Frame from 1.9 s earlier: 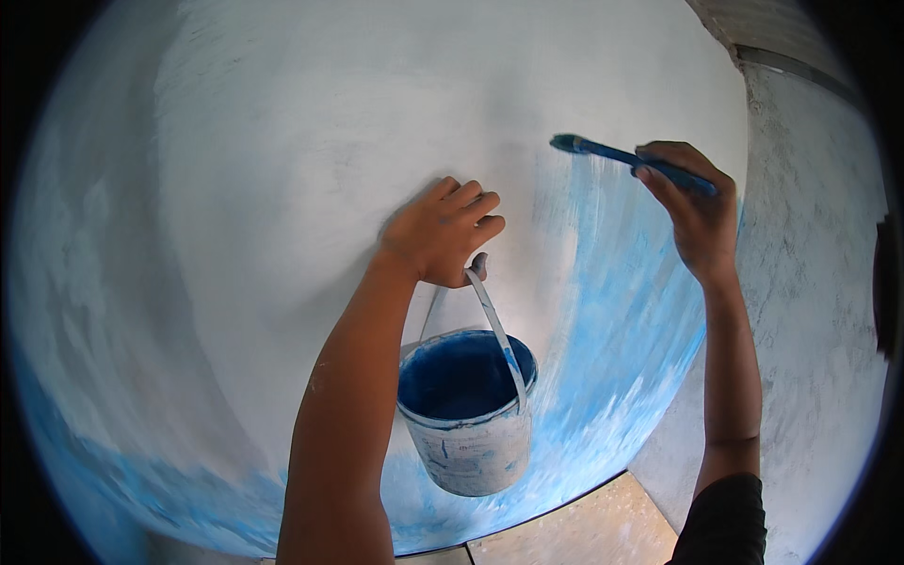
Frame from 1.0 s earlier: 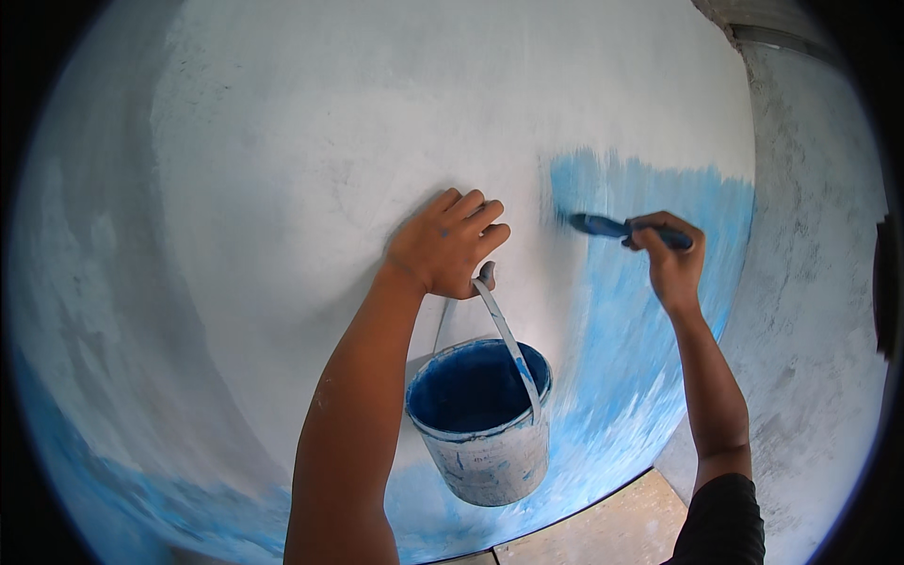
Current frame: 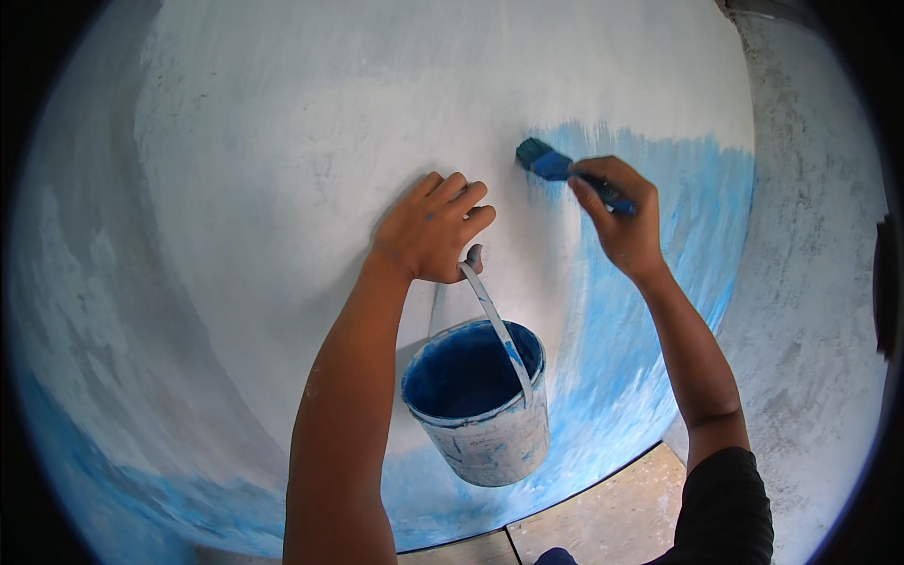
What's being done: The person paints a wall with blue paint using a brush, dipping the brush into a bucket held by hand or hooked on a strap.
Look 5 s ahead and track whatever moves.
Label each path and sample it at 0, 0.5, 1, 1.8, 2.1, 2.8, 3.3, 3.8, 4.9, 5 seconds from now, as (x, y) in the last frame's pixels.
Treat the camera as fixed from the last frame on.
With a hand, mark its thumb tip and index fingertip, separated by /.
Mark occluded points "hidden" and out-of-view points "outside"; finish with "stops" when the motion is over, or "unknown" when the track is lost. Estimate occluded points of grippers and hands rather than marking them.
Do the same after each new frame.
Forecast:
blue paintbrush: (572, 172) (605, 192) (594, 252) (642, 181) (619, 252) (612, 271) (618, 331) (581, 400) (609, 377) (599, 399)
left hand: (463, 253)/(474, 221) (464, 251)/(474, 218) (454, 246)/(462, 218) (456, 254)/(467, 219) (454, 254)/(466, 219) (451, 244)/(456, 215) (463, 241)/(469, 206) (460, 237)/(464, 208) (454, 232)/(460, 199) (455, 232)/(462, 199)
right hand: (577, 190)/(579, 181) (609, 204)/(610, 196) (598, 248)/(599, 243) (645, 190)/(639, 185) (626, 240)/(619, 234) (614, 279)/(612, 269) (619, 333)/(616, 327) (582, 404)/(582, 396) (616, 385)/(610, 375) (606, 408)/(601, 398)

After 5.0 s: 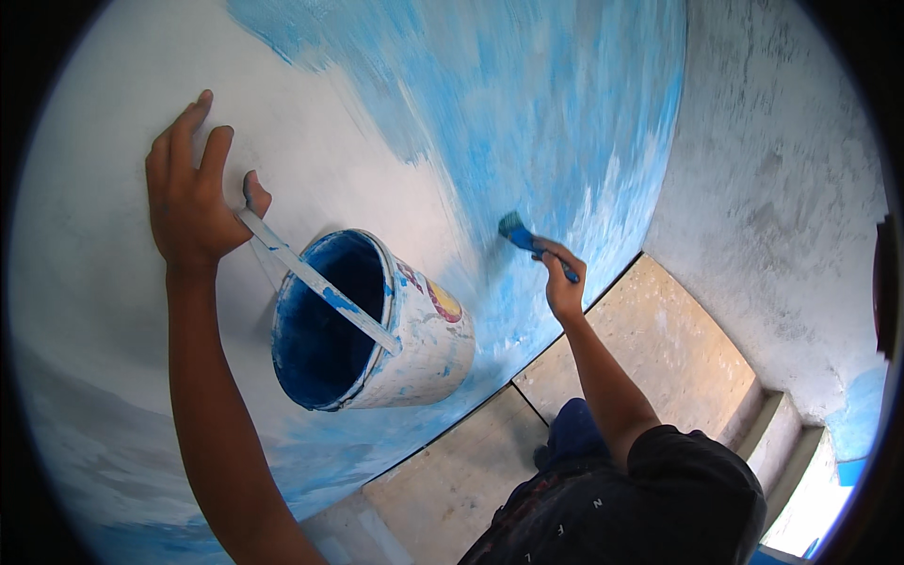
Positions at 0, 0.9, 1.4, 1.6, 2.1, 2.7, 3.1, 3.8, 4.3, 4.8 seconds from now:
white paint bucket: (370, 322) (359, 329) (359, 327) (354, 333) (360, 326) (367, 320) (362, 327) (354, 330) stops
blue paintbrush: (535, 246) (551, 251) (506, 271) (503, 276) (521, 305) (521, 299) (506, 242) (479, 250) (442, 76) (451, 122)
left hand: (244, 167)/(226, 130) (250, 170)/(234, 138) (260, 164)/(244, 132) (256, 168)/(237, 133) (262, 161)/(244, 123) (258, 163)/(238, 124) (255, 169)/(235, 131) (261, 168)/(246, 131) (261, 172)/(245, 134) (261, 175)/(244, 138)
right hand: (548, 255)/(538, 243) (558, 246)/(549, 246) (513, 271)/(507, 268) (507, 264)/(504, 266) (521, 296)/(516, 296) (524, 290)/(520, 292) (516, 252)/(508, 248) (485, 256)/(478, 258) (472, 70)/(455, 88) (456, 97)/(450, 115)

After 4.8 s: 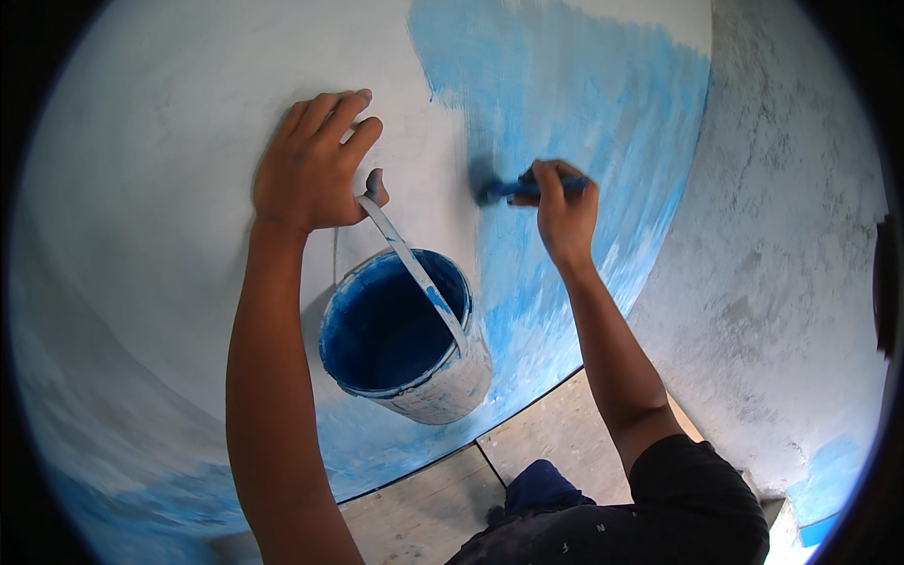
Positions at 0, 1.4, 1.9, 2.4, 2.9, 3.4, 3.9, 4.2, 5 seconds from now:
blue paintbrush: (527, 188) (506, 62) (476, 165) (500, 189) (514, 62) (496, 139) (506, 261) (515, 60) (492, 224)
left hand: (363, 169)/(364, 130) (367, 169)/(363, 138) (375, 175)/(372, 138) (391, 182)/(383, 142) (388, 178)/(379, 140) (388, 175)/(382, 143) (389, 178)/(381, 147) (389, 173)/(382, 138) (370, 170)/(362, 151)
right hand: (539, 170)/(527, 182) (502, 68)/(498, 67) (475, 139)/(474, 151) (503, 201)/(496, 194) (528, 69)/(512, 84) (493, 108)/(504, 139) (495, 237)/(499, 253) (521, 72)/(510, 90) (505, 235)/(499, 239)

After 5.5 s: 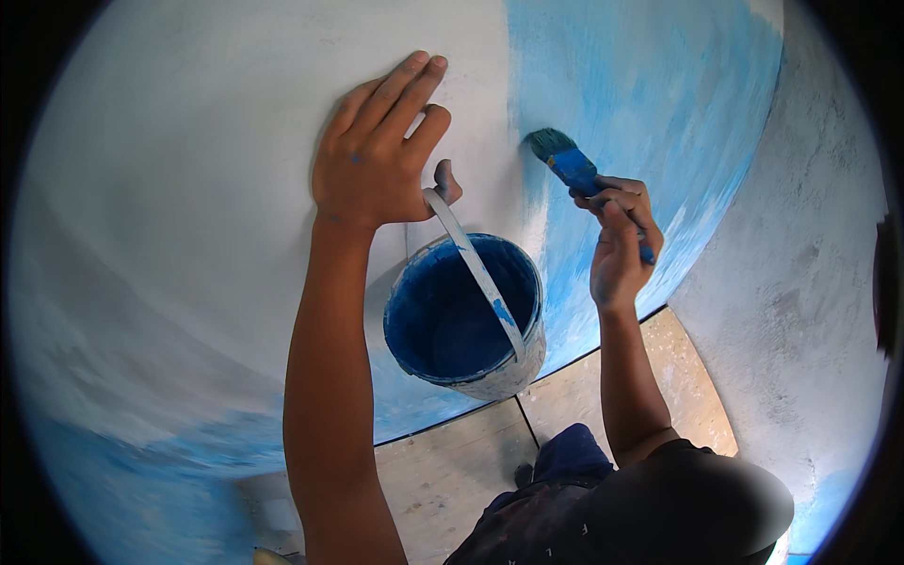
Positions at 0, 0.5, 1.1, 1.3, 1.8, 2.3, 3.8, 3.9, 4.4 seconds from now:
white paint bucket: (465, 316) (475, 314) (464, 338) (501, 356) (506, 426) (481, 440) (491, 425) (497, 423) (510, 411)
blue paintbrush: (592, 188) (559, 300) (634, 320) (660, 339) (557, 400) hidden (522, 410) (527, 414) (544, 386)
left hand: (436, 150)/(429, 127) (433, 147)/(424, 122) (447, 194)/(445, 178) (496, 293)/(487, 286) (527, 400)/(519, 394) (510, 412)/(498, 418) (469, 378)/(487, 397) (464, 381)/(483, 399) (464, 382)/(478, 395)
right hand: (607, 208)/(593, 209) (560, 288)/(555, 291) (670, 330)/(660, 295) (689, 341)/(677, 327) (562, 392)/(557, 394) (501, 437)/(497, 426) (532, 421)/(525, 411) (532, 420)/(525, 410) (548, 394)/(547, 383)

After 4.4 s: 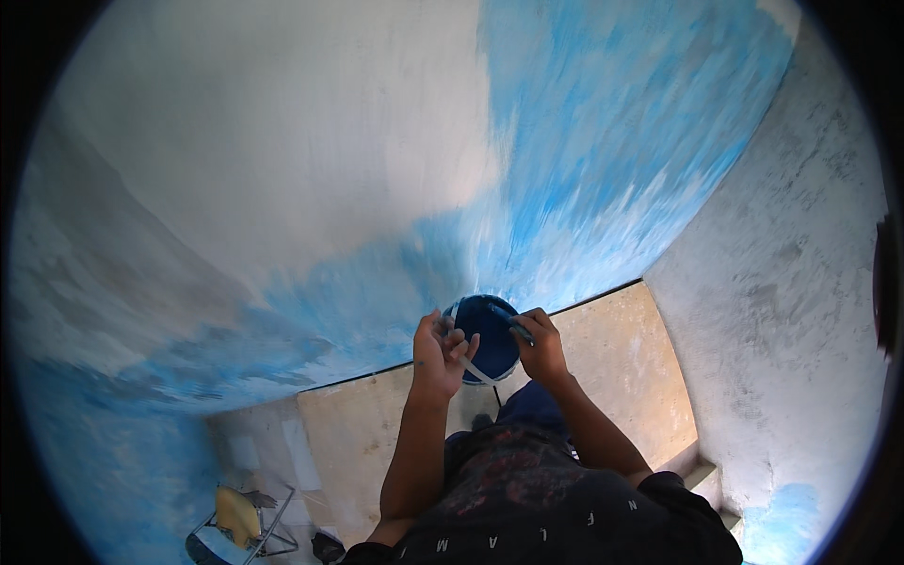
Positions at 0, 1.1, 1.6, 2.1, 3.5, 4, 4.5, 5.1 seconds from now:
white paint bucket: (479, 340) (436, 358) (401, 290) (416, 276) (414, 261) (411, 264) (416, 262) (430, 266)
blue paintbrush: (511, 322) (547, 302) (544, 192) (541, 173) (520, 244) (524, 184) (524, 307) (516, 303)
left hand: (435, 309)/(448, 323) (457, 283)/(442, 289) (365, 188)/(368, 158) (377, 178)/(390, 137) (391, 158)/(384, 141) (390, 160)/(381, 140) (381, 150)/(378, 136) (379, 149)/(375, 134)
right hand: (515, 331)/(515, 319) (563, 303)/(565, 297) (545, 213)/(547, 195) (548, 184)/(549, 168) (526, 262)/(524, 251) (532, 210)/(529, 197) (531, 306)/(527, 302) (529, 304)/(523, 306)

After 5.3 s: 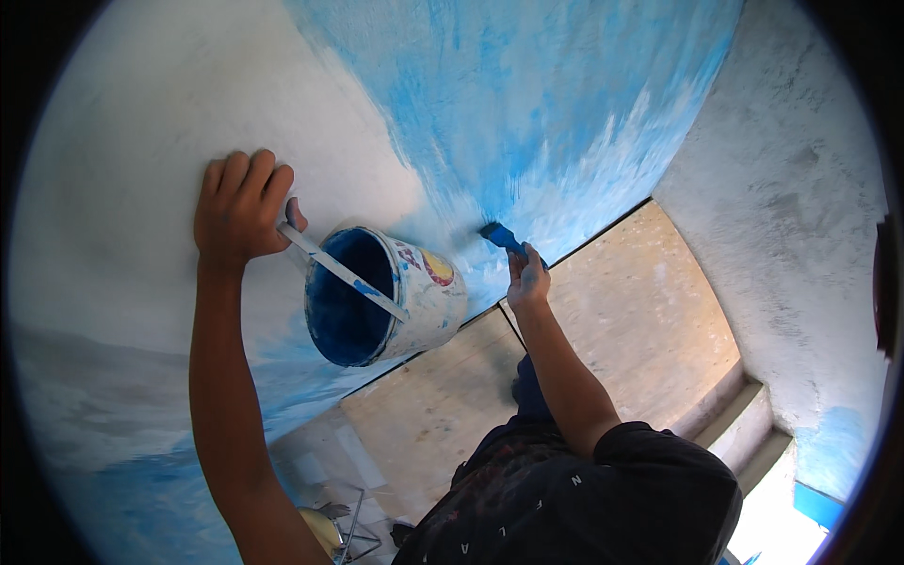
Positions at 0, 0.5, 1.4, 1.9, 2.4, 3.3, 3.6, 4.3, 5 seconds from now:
white paint bucket: (384, 295) (384, 294) (388, 288) (389, 293) (386, 296) (367, 304) (367, 305) (368, 303) (376, 306)
blue paintbrush: (514, 246) (538, 233) (549, 244) (524, 261) (507, 260) (421, 178) hidden hidden hidden
left hand: (288, 192)/(275, 180) (293, 192)/(279, 178) (301, 179)/(284, 168) (278, 199)/(259, 181) (282, 204)/(262, 194) (328, 193)/(308, 178) (326, 192)/(306, 178) (326, 192)/(304, 179) (308, 201)/(294, 176)
right hand: (530, 245)/(523, 245) (555, 237)/(550, 236) (565, 243)/(560, 242) (541, 270)/(536, 265) (526, 274)/(519, 268) (452, 195)/(429, 182) unknown

